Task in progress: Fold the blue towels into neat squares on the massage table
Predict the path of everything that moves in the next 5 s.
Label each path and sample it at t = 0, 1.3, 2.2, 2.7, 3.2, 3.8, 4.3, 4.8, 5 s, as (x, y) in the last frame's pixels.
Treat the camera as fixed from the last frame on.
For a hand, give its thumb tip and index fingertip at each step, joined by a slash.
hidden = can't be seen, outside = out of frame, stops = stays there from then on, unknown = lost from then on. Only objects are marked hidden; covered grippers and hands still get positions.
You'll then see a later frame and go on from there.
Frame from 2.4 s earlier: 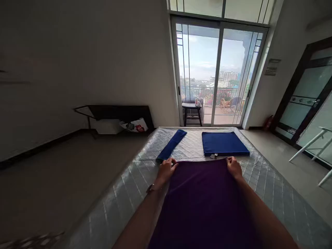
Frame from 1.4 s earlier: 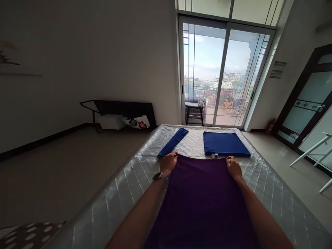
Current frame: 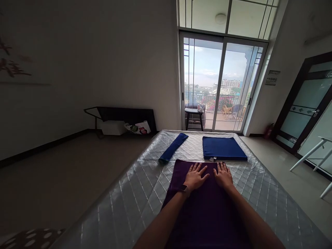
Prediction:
purple towel: (202, 197) (202, 197) (202, 197) (202, 197) (202, 197) (202, 197) (203, 203) (204, 205) (204, 209)
right hand: (214, 168)/(218, 161) (220, 168)/(221, 161) (221, 186)/(225, 176) (225, 208)/(227, 192) (225, 213)/(227, 196) (230, 224)/(230, 205) (242, 241)/(236, 239) (245, 239)/(240, 248) (246, 239)/(241, 248)

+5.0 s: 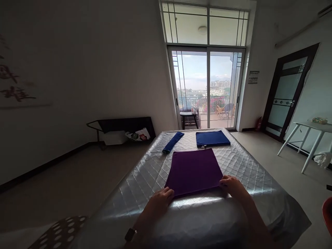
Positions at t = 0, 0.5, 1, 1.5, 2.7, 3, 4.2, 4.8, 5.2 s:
left hand: (172, 194)/(172, 199) (201, 175)/(201, 173) (179, 184)/(173, 175) (183, 179)/(177, 172) (181, 171)/(176, 166) (182, 173)/(178, 167) (181, 155)/(177, 152) (196, 158)/(195, 154) (182, 161)/(176, 157)
right hand: (221, 183)/(219, 189) (213, 177)/(212, 171) (213, 180)/(215, 171) (208, 167)/(211, 161) (204, 153)/(207, 149) (206, 153)/(209, 149) stops

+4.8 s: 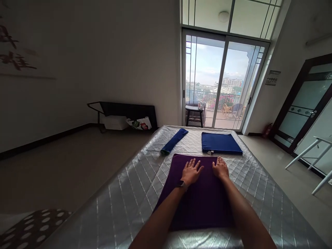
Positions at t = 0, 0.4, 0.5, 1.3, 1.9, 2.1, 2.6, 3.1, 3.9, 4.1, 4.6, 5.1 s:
left hand: (201, 167)/(199, 160) (184, 167)/(177, 161) (184, 167)/(177, 160) (197, 169)/(193, 162) (184, 178)/(176, 168) (185, 177)/(177, 168) (208, 178)/(203, 168) unknown
right hand: (214, 162)/(218, 156) (215, 163)/(219, 157) (215, 165)/(218, 159) (213, 169)/(217, 163) (214, 169)/(217, 163) (215, 174)/(218, 167) (215, 180)/(219, 171) (216, 180)/(219, 171) unknown

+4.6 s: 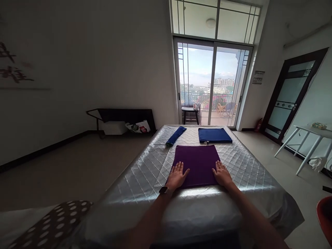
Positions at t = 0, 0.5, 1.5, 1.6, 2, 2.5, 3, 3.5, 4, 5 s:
left hand: (189, 169)/(184, 163) (187, 170)/(180, 163) (190, 172)/(186, 165) (184, 174)/(180, 166) (183, 174)/(178, 166) (209, 177)/(209, 168) (212, 184)/(214, 174) (212, 183)/(215, 175) (212, 184)/(215, 174) (183, 180)/(180, 172)

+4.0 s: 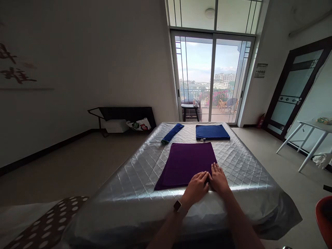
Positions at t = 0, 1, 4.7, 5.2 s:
purple towel: (190, 163) (190, 163) hidden (212, 116)
left hand: (206, 182)/(209, 173) (177, 179)/(174, 170) unknown

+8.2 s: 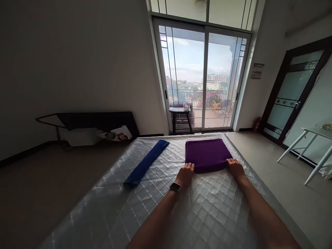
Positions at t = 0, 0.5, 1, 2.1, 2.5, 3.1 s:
purple towel: (207, 154) (198, 180) outside outside outside outside
left hand: (190, 168)/(193, 166) (162, 204)/(173, 196) unknown
right hand: (229, 163)/(225, 160) (228, 193)/(221, 189) outside (197, 187)/(195, 184) (199, 186)/(198, 184) (200, 185)/(198, 183)

